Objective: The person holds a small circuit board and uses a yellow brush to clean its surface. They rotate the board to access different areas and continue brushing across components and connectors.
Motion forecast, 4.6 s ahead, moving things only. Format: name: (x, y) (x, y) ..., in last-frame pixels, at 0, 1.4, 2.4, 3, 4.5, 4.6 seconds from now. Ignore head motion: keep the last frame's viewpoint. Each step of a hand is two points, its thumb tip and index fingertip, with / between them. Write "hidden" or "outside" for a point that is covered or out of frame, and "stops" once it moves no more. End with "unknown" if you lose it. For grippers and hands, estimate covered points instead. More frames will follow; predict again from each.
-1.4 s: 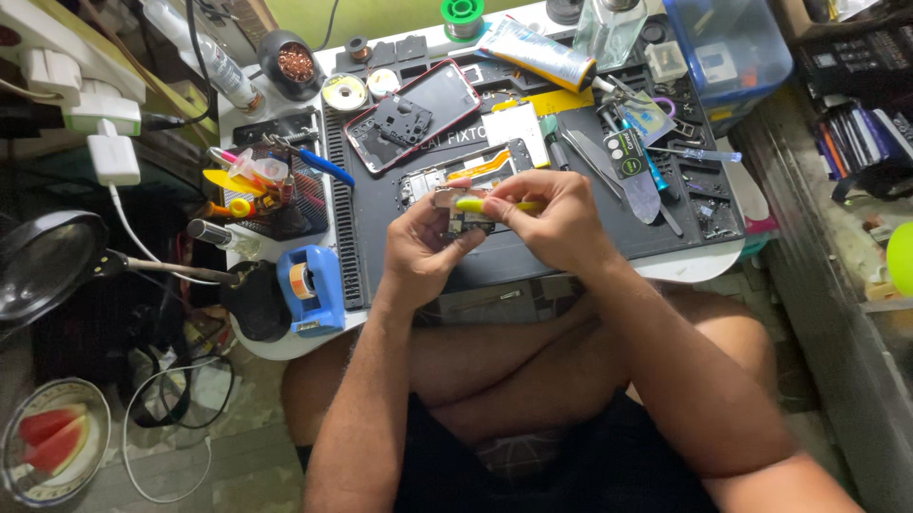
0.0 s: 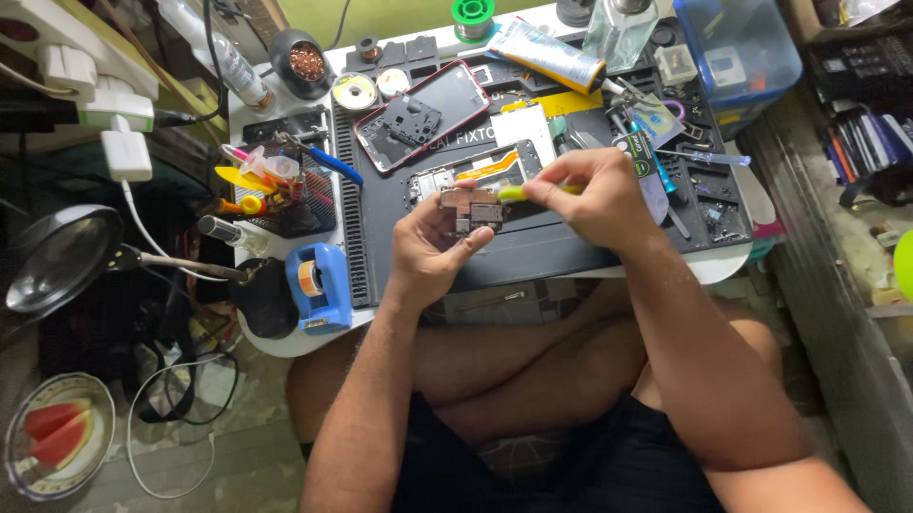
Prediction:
yellow cleaning brush: (536, 192) (520, 207) (521, 201) (525, 184) (523, 184) (504, 205)
left hand: (492, 230)/(479, 188) (500, 230)/(481, 183) (458, 205)/(453, 172) (456, 204)/(456, 174) (466, 210)/(468, 177) (467, 209)/(469, 174)
right hand: (532, 190)/(529, 190) (510, 205)/(510, 207) (511, 196)/(512, 197) (512, 185)/(513, 190) (511, 180)/(511, 187) (501, 187)/(504, 195)

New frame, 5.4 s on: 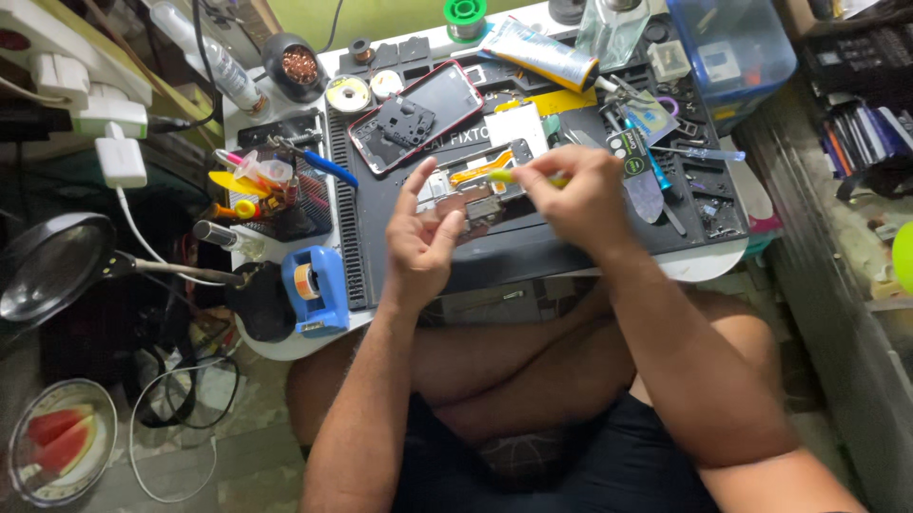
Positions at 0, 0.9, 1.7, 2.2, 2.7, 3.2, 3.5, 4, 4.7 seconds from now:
small phone circuit board: (468, 208) (451, 215) (482, 226) stops
left hand: (465, 215)/(437, 156) (465, 207)/(448, 193) (494, 250)/(475, 184) (484, 243)/(477, 193) (487, 245)/(477, 198) (484, 238)/(475, 194) (482, 236)/(471, 195) (466, 220)/(466, 193) (450, 208)/(468, 191)
right hand: (519, 169)/(521, 173) (523, 167)/(512, 181) (494, 202)/(485, 185) (498, 203)/(487, 190) (496, 206)/(488, 194) (494, 201)/(486, 192) stops

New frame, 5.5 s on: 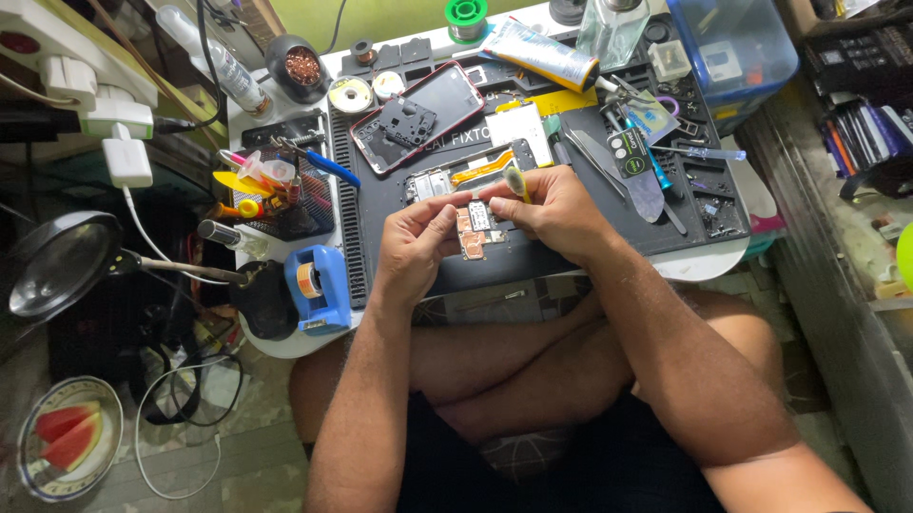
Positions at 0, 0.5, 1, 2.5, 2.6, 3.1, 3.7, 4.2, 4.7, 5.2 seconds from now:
yellow cleaning brush: (521, 192) (523, 191) (520, 191) (527, 194) (525, 196) (539, 185) stops
left hand: (450, 207)/(468, 191) (451, 207)/(466, 191) (451, 207)/(467, 191) (479, 219)/(482, 196) (482, 225)/(482, 201) (494, 253)/(480, 193) (496, 253)/(478, 191) (496, 251)/(478, 191) (494, 243)/(469, 184) (468, 222)/(456, 188)

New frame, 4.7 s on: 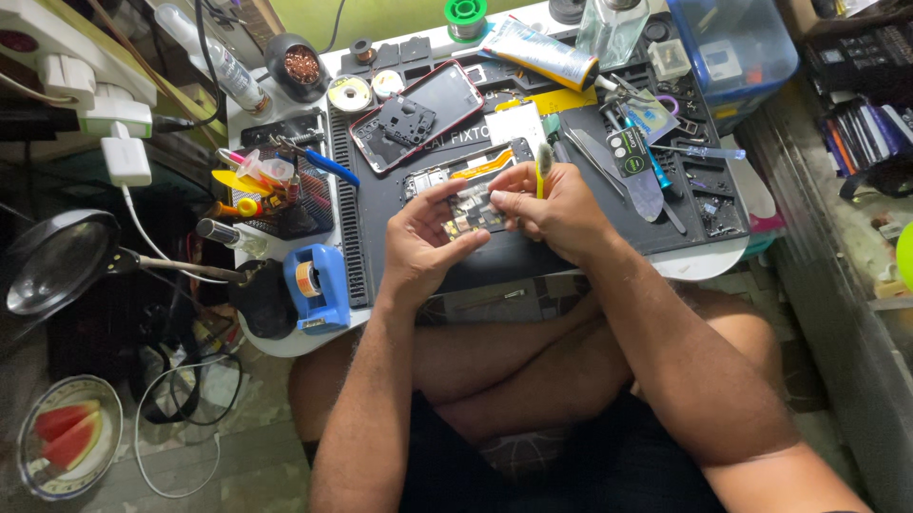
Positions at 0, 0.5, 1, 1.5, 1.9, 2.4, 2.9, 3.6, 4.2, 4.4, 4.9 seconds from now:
small phone circuit board: (474, 212) (463, 222) (468, 228) (466, 230) (466, 236) (465, 212) (462, 208) (451, 210) (447, 204) stops
yellow cleaning brush: (541, 184) (538, 188) (540, 189) (537, 188) (537, 190) (542, 183) (540, 185) (537, 177) (502, 204) (502, 204) (494, 207)
left hand: (493, 241)/(468, 182) (467, 220)/(455, 187) (487, 254)/(475, 188) (500, 268)/(462, 193) (501, 284)/(464, 206) (476, 237)/(446, 171) (474, 224)/(446, 169) (467, 225)/(435, 171) (468, 223)/(431, 183) stops
right hand: (493, 196)/(496, 186) (488, 202)/(484, 187) (489, 196)/(486, 186) (486, 205)/(478, 192) (490, 208)/(479, 201) (497, 214)/(489, 202) (489, 227)/(475, 176) (496, 210)/(499, 144) (487, 204)/(475, 194) (486, 203)/(476, 192) (476, 215)/(470, 207)

